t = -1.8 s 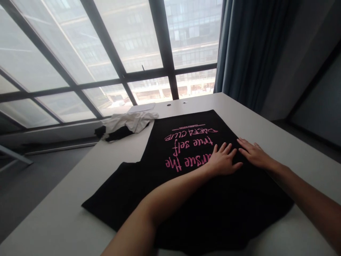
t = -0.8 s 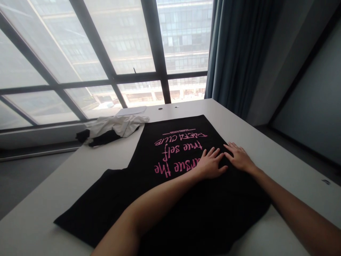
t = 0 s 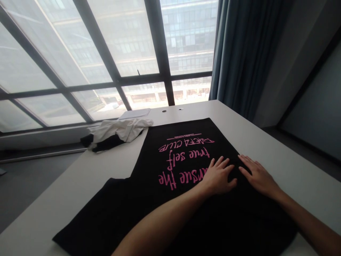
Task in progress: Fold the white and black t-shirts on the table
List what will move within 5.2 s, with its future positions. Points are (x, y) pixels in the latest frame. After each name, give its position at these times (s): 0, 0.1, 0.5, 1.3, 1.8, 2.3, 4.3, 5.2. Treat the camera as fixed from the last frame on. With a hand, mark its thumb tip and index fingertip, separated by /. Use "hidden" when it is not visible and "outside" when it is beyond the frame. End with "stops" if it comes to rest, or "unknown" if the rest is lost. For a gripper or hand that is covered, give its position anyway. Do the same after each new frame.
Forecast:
black t-shirt with pink lettering: (186, 178) (186, 178) (186, 178) (186, 178) (186, 178) (190, 175) (194, 177) (192, 175)
left hand: (238, 181)/(235, 165) (237, 181)/(235, 165) (237, 181)/(235, 165) (238, 181)/(234, 165) (224, 186)/(223, 167) (125, 195)/(130, 184) unknown
right hand: (240, 167)/(237, 156) (239, 167)/(237, 156) (239, 167)/(236, 156) (239, 165)/(237, 154) (238, 163)/(238, 153) (218, 189)/(213, 170) (163, 191)/(158, 182) (159, 193)/(153, 186)

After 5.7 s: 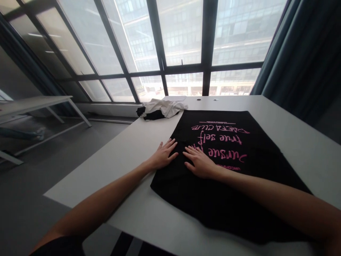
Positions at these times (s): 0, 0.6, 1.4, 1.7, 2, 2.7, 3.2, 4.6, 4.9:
left hand: (179, 154)/(180, 143) (182, 156)/(182, 144) (180, 151)/(180, 140) (182, 154)/(183, 144) (180, 150)/(182, 141) (181, 152)/(181, 143) (181, 157)/(187, 146) (181, 154)/(182, 144) unknown

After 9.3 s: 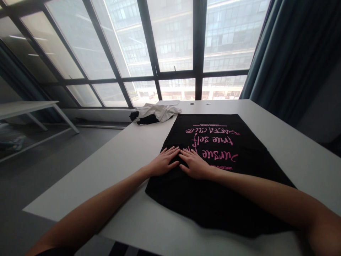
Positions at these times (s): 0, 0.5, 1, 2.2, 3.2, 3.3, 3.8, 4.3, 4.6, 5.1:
left hand: (180, 163)/(182, 150) (168, 150)/(169, 143) (178, 162)/(180, 149) (178, 161)/(180, 149) unknown
right hand: (180, 166)/(177, 154) (180, 167)/(177, 155) (180, 167)/(177, 156) (181, 144)/(181, 141) (177, 151)/(173, 145) (177, 153)/(174, 144) (177, 153)/(177, 143) (179, 151)/(177, 143) stops

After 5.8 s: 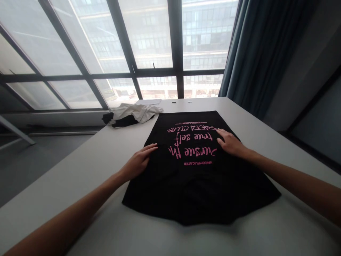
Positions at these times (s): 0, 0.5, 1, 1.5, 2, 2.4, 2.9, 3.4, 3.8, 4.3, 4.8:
left hand: (151, 156)/(159, 147) (167, 156)/(166, 146) unknown
right hand: (216, 137)/(214, 129) (217, 153)/(219, 141) (220, 151)/(220, 141) (225, 146)/(227, 138) (241, 139)/(238, 138) (240, 141)/(235, 139) (241, 134)/(237, 132) (228, 144)/(226, 134) (222, 150)/(220, 138) (221, 151)/(218, 141) (221, 152)/(218, 142)

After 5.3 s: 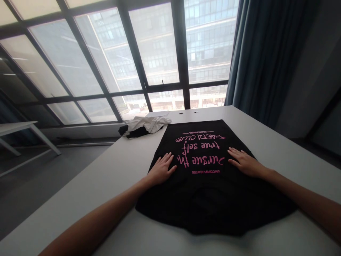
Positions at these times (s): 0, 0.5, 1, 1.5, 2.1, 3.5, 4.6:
right hand: (228, 160)/(225, 151) (227, 161)/(225, 150) (228, 160)/(225, 150) (228, 160)/(226, 150) (227, 165)/(221, 151) (228, 165)/(224, 151) (236, 154)/(242, 146)

